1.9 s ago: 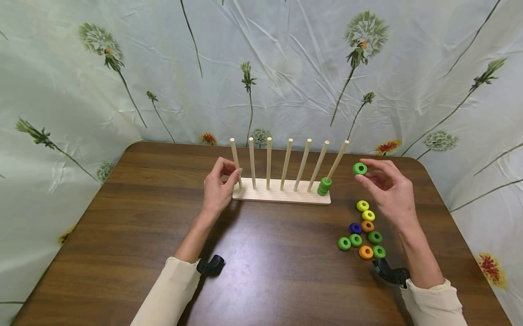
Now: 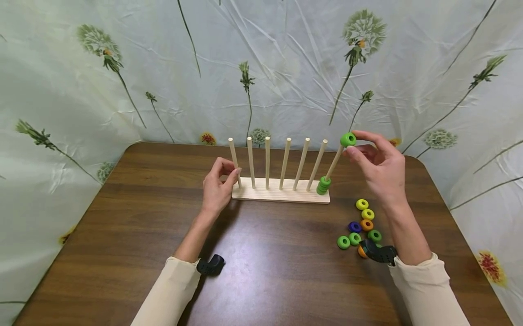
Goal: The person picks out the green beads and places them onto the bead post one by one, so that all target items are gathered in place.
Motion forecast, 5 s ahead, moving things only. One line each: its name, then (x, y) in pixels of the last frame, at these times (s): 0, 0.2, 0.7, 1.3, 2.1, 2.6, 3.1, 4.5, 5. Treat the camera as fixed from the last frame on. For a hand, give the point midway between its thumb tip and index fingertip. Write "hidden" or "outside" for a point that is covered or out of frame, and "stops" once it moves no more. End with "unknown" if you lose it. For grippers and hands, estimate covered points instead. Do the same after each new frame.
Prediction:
green bead: (348, 139) (344, 141) (327, 177) stops
right hand: (349, 142) (347, 142) (353, 150) (358, 174) (351, 194) (346, 209) (343, 218) (339, 239) (339, 240)

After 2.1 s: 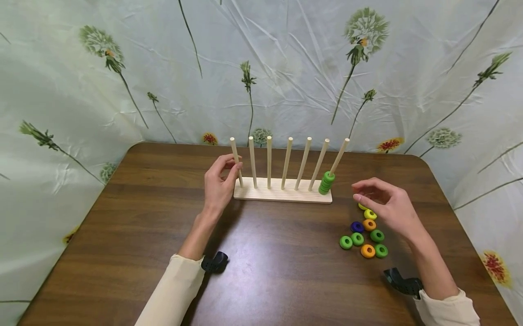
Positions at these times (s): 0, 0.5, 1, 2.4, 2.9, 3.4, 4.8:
green bead: (346, 242) (346, 242) (346, 242) (346, 242) (345, 240) (344, 227) (356, 182)
dark blue bead: (357, 226) (357, 226) hidden (365, 233) (364, 233) hidden (368, 235)
right hand: (353, 194) (348, 209) (345, 218) (341, 239) (341, 241) (341, 228) (355, 185)

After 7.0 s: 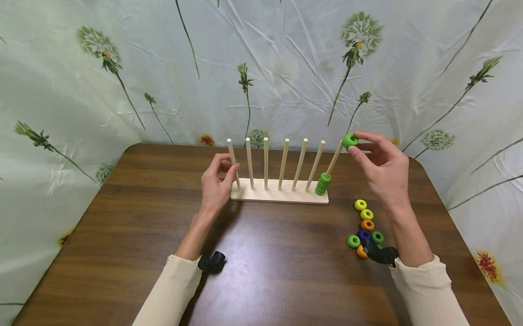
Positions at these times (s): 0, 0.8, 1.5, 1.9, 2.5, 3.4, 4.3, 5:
green bead: (350, 141) (326, 173) stops
right hand: (352, 142) (348, 144) (353, 173) (353, 189) (349, 207) (344, 221) (343, 235) (343, 236)

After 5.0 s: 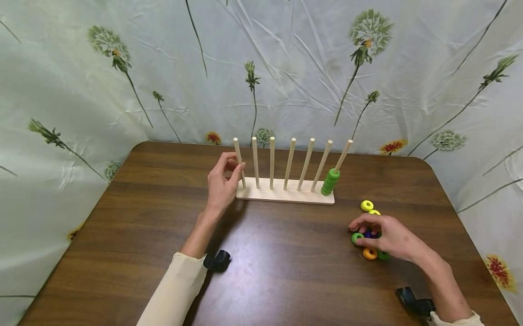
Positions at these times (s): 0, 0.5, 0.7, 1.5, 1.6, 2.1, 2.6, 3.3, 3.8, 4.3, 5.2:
green bead: (357, 238) (356, 236) (354, 230) (370, 196) (369, 194) (366, 180) (366, 168) (368, 152) (364, 146) (356, 143) (343, 155)
right hand: (352, 238) (353, 240) (352, 231) (367, 199) (365, 197) (364, 182) (366, 170) (371, 154) (367, 146) (358, 144) (353, 142)

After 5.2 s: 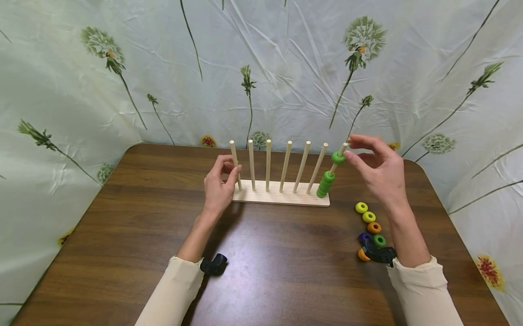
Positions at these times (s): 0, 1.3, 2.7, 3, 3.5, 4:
green bead: (338, 158) (331, 171) stops
green bead: (379, 241) (379, 241) (379, 241) (379, 241) (377, 238) (375, 225)
orange bead: (374, 227) (374, 227) (374, 227) (372, 229) (367, 228) (363, 225)
right hand: (349, 145) (368, 189) (380, 228) (384, 238) (377, 239) (375, 226)

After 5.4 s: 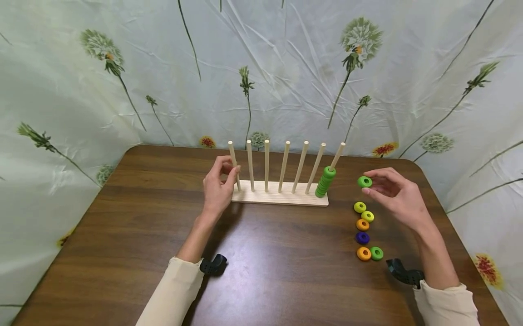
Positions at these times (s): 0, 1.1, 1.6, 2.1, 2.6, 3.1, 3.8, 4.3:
green bead: (364, 182) (353, 158) (351, 148) (347, 142) (332, 166) stops
right hand: (365, 184) (356, 160) (354, 150) (349, 143) (349, 149) (359, 168) (362, 194) (365, 219)

